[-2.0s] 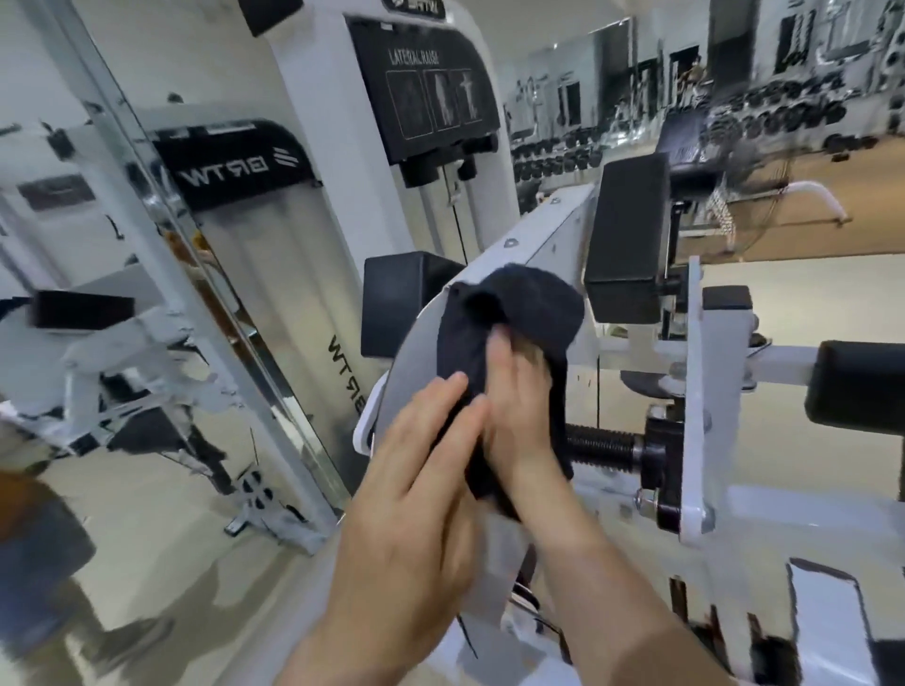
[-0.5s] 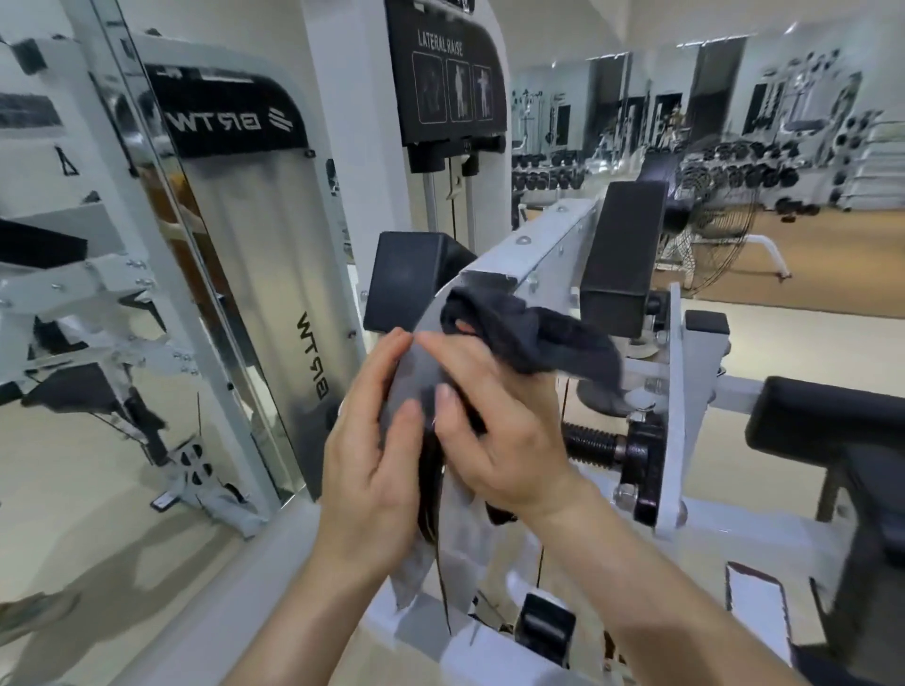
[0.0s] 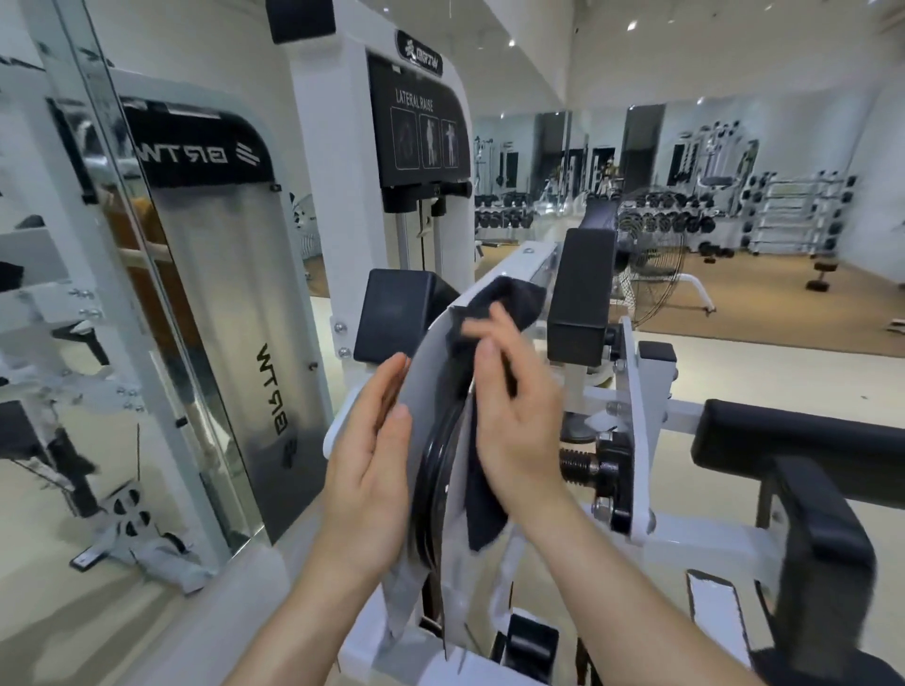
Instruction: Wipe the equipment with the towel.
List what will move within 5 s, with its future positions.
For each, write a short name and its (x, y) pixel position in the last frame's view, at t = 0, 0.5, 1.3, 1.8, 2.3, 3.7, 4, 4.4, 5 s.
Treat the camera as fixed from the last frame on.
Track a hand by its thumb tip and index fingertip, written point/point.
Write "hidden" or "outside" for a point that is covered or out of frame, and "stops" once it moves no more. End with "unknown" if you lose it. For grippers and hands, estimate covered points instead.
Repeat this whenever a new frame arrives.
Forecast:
dark towel: (488, 368) (498, 379) (370, 386) (377, 450) (385, 516) (419, 513) (420, 468) (416, 496) (416, 613)
left hand: (406, 401)/(407, 349) (342, 359)/(348, 312) (347, 408)/(358, 379) unknown
right hand: (480, 348)/(455, 340) (413, 295)/(416, 292) (365, 453)/(370, 456) (395, 387)/(401, 338) (404, 393)/(416, 352) (435, 543)/(408, 523) (429, 474)/(428, 452) (427, 496)/(429, 484) (436, 617)/(418, 606)

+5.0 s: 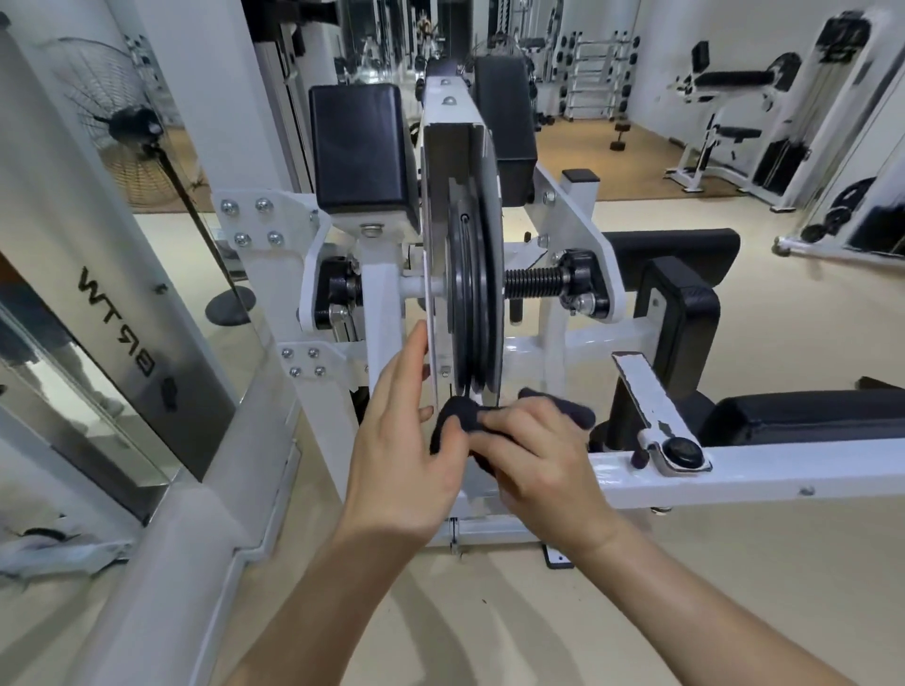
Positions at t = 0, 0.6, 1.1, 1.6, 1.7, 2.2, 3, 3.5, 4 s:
dark towel: (474, 421) (472, 379) (510, 468) (506, 476) (554, 471) (606, 465) (580, 471) (679, 456) (630, 395)
left hand: (453, 408)/(428, 319) (459, 421)/(416, 340) (514, 516)/(527, 456) (508, 542)/(497, 464) (567, 554)/(553, 485) (613, 506)/(598, 482) (572, 521)/(567, 465) (637, 467)/(635, 442) (636, 412)/(646, 416)
right hand: (490, 419)/(476, 414) (493, 386)/(487, 373) (517, 464)/(499, 442) (527, 488)/(518, 481) (588, 497)/(583, 491) (653, 492)/(633, 498) (624, 518)/(599, 493) (696, 444)/(676, 436) (633, 369)/(622, 369)

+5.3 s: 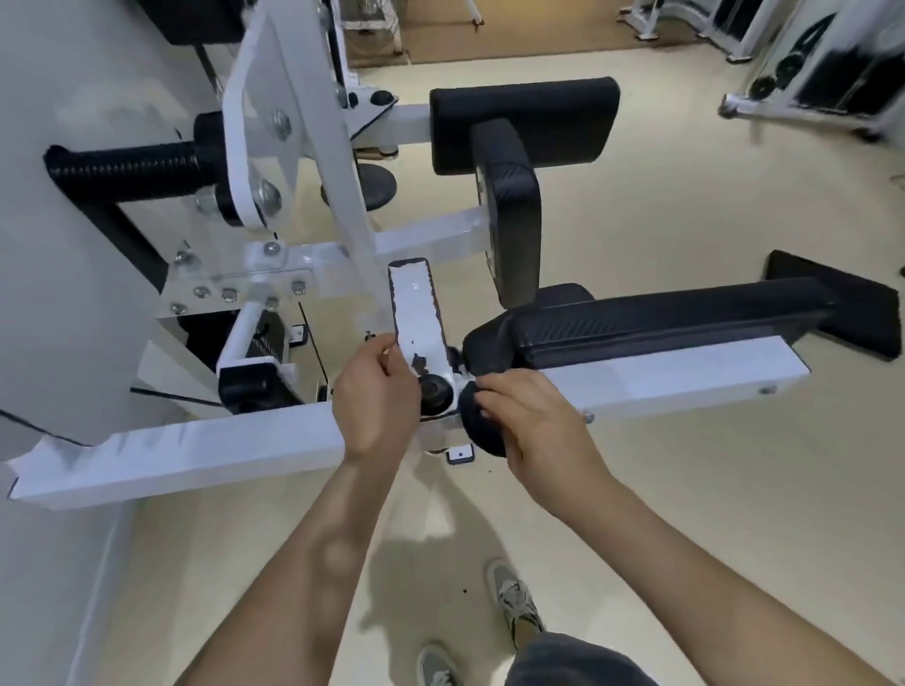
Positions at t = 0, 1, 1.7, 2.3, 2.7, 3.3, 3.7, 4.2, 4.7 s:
dark towel: (481, 416) (763, 354) (606, 410) (521, 428) (259, 488) (220, 480) (109, 456) (49, 473) (10, 455)
left hand: (383, 355)/(407, 345) (674, 419)/(688, 383) (586, 453)/(600, 444) (497, 511)/(497, 481) (351, 528)/(336, 498) (202, 475)/(167, 485) (76, 465)/(12, 483) (33, 443)/(35, 433) (30, 414)/(51, 392)
right hand: (521, 408)/(501, 393) (794, 333)/(792, 338) (615, 414)/(601, 425) (548, 443)/(539, 445) (280, 486)/(266, 484) (267, 469)/(188, 454) (233, 462)/(172, 446) (64, 504)/outside outside

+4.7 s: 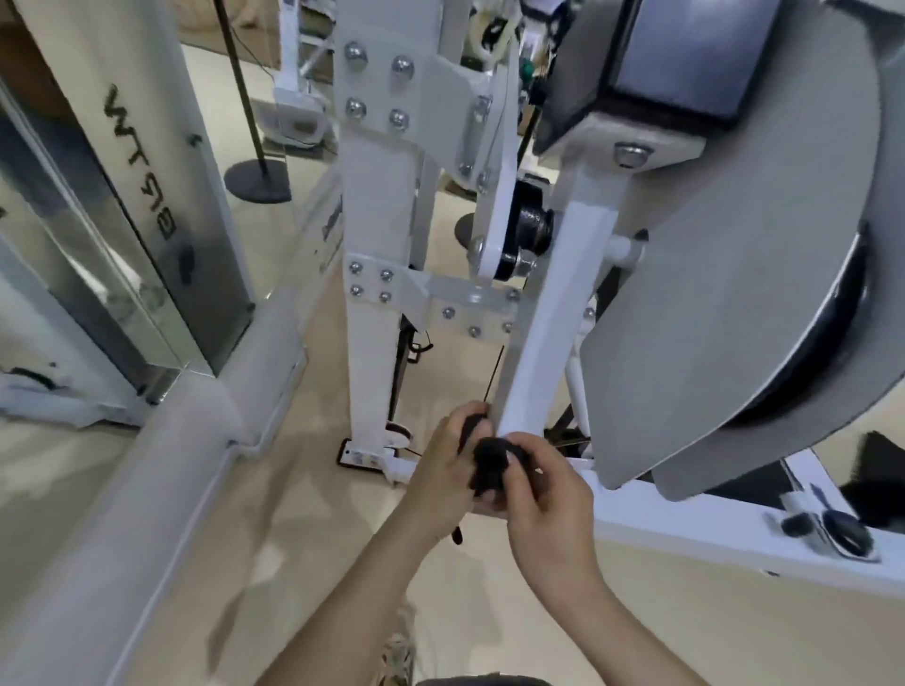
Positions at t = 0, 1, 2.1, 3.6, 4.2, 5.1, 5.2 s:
dark towel: (489, 458) (567, 337) (483, 477) (487, 458) (506, 444) (580, 234) (575, 287)
left hand: (488, 421)/(500, 406) (447, 395)/(470, 396) (446, 510)/(483, 449) (476, 450)/(492, 435) (493, 459)/(506, 434) (518, 246)/(525, 226) (509, 298)/(512, 279)
right hand: (502, 459)/(485, 448) (517, 366)/(560, 343) (521, 497)/(533, 489) (472, 512)/(513, 475) (451, 460)/(510, 434) (548, 294)/(581, 223) (537, 341)/(563, 281)

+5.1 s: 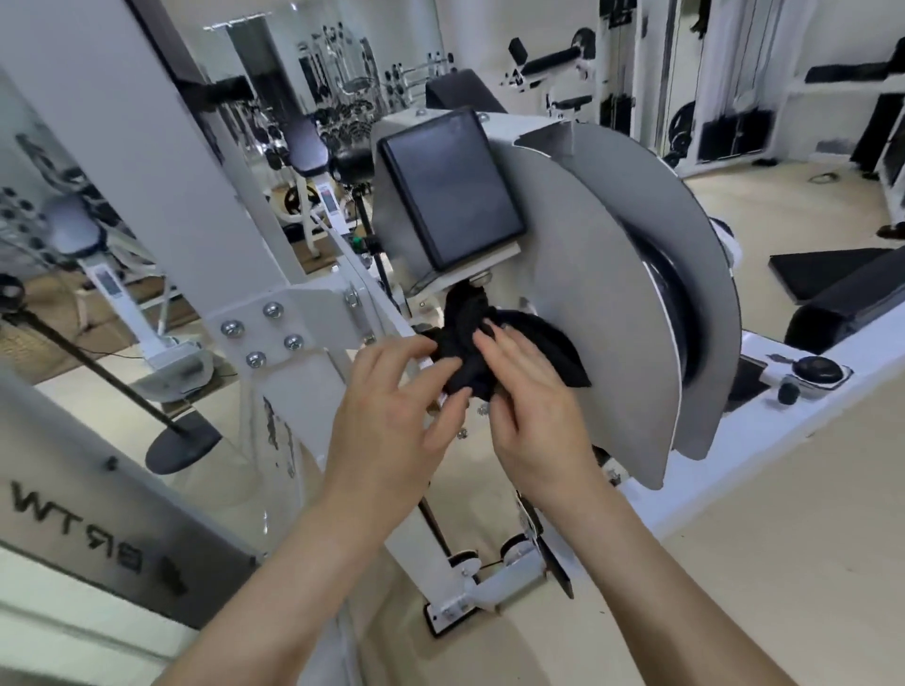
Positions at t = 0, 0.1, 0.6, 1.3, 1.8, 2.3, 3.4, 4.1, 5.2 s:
dark towel: (488, 339) (515, 374) (486, 396) (399, 209) (355, 290) (337, 282) (260, 357) (233, 273) outside
left hand: (458, 382)/(450, 363) (479, 419)/(470, 404) (468, 396)/(447, 404) (331, 210)/(318, 178) (303, 319)/(314, 287) (252, 314)/(271, 299) (226, 349)/(215, 344) (180, 300)/(168, 287) outside
right hand: (501, 390)/(482, 329) (521, 428)/(502, 374) (502, 415)/(492, 396) (363, 132)/(375, 158) (328, 256)/(329, 255) (314, 275)/(313, 267) (277, 346)/(292, 325) (206, 300)/(213, 263) (33, 7)/outside

